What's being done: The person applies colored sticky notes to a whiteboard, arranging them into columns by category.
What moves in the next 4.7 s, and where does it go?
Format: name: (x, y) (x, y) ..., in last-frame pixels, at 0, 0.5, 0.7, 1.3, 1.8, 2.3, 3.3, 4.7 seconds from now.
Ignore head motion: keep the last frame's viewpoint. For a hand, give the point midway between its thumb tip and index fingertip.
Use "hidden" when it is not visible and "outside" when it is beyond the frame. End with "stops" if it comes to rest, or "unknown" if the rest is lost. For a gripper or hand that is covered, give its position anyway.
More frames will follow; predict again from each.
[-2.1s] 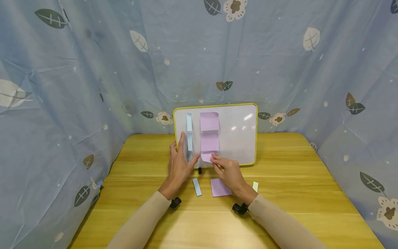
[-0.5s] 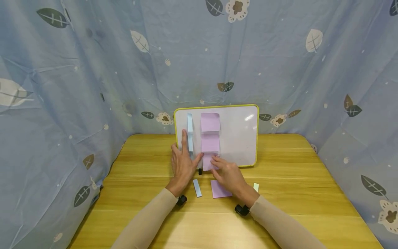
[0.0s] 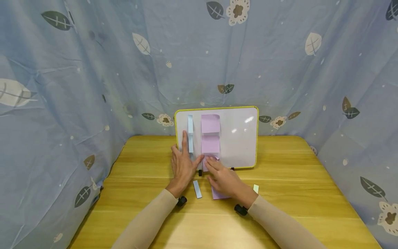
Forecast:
narrow green sticky note pad: (256, 190) (256, 190) (256, 190) (256, 190) (256, 190) (255, 191) (255, 194) (242, 191)
left hand: (192, 143) (192, 144) (192, 144) (192, 144) (192, 145) (192, 146) (192, 155) (227, 188)
right hand: (204, 170) (204, 171) (205, 171) (213, 172) (218, 171) (225, 169) (245, 187) (237, 193)

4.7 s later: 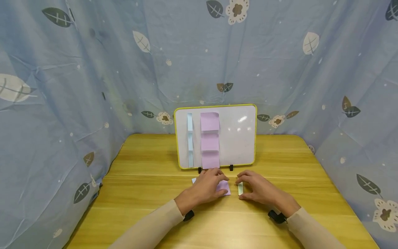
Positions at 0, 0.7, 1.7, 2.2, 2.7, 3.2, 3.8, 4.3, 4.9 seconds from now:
narrow green sticky note: hidden hidden hidden (238, 184) (239, 182) (241, 178) (242, 177) (243, 172) (247, 165)
left hand: (226, 186) (232, 188) (236, 188) (237, 188) (237, 187) (237, 186) (240, 191) (239, 192) (238, 193)
right hand: (236, 191) (236, 190) (238, 188) (239, 186) (241, 181) (243, 176) (243, 173) (247, 168) (252, 161)

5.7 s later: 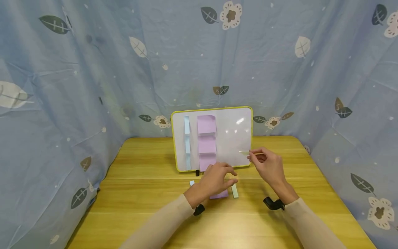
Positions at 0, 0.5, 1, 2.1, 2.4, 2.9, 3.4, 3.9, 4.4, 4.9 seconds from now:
narrow green sticky note: (244, 152) (241, 146) (237, 138) (225, 120) (225, 120) (225, 120) stops
left hand: (235, 179) (222, 151) (209, 130) (216, 111) stops
right hand: (248, 154) (243, 147) (240, 140) (226, 128) (225, 127) (225, 127) (224, 128) (223, 128) (224, 132) (228, 136)

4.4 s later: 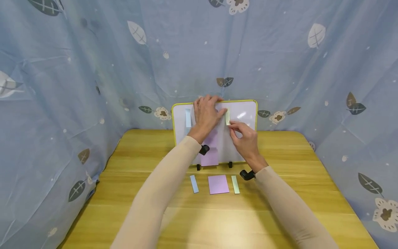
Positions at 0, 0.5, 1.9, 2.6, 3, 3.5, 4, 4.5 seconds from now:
left hand: (223, 104) (222, 105) (226, 146) (229, 168) (229, 177) (230, 182) stops
right hand: (228, 127) (231, 131) (232, 157) (234, 172) (234, 178) (233, 184) (233, 190) (233, 190)

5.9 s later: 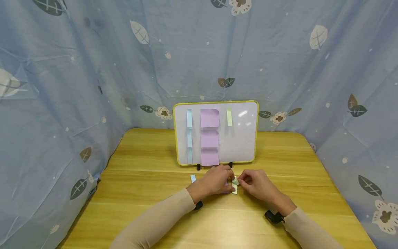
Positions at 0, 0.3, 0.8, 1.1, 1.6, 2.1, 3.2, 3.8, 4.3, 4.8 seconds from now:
narrow green sticky note: (236, 182) (238, 179) (241, 176) (244, 175) (245, 172) (249, 163) (243, 147) (238, 141) (233, 138) (230, 137)
left hand: (232, 186) (234, 183) (234, 182) (234, 187) (233, 189) (233, 189) (233, 188) (233, 185) (232, 174) (227, 163)
right hand: (238, 183) (242, 178) (246, 175) (247, 174) (250, 169) (254, 164) (248, 154) (242, 150) (236, 147) (231, 145)

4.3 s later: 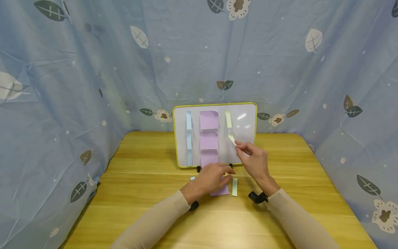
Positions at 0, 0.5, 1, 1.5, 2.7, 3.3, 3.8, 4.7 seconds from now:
left hand: (232, 176) (227, 164) (224, 155) (222, 142) (226, 120) (227, 120) stops

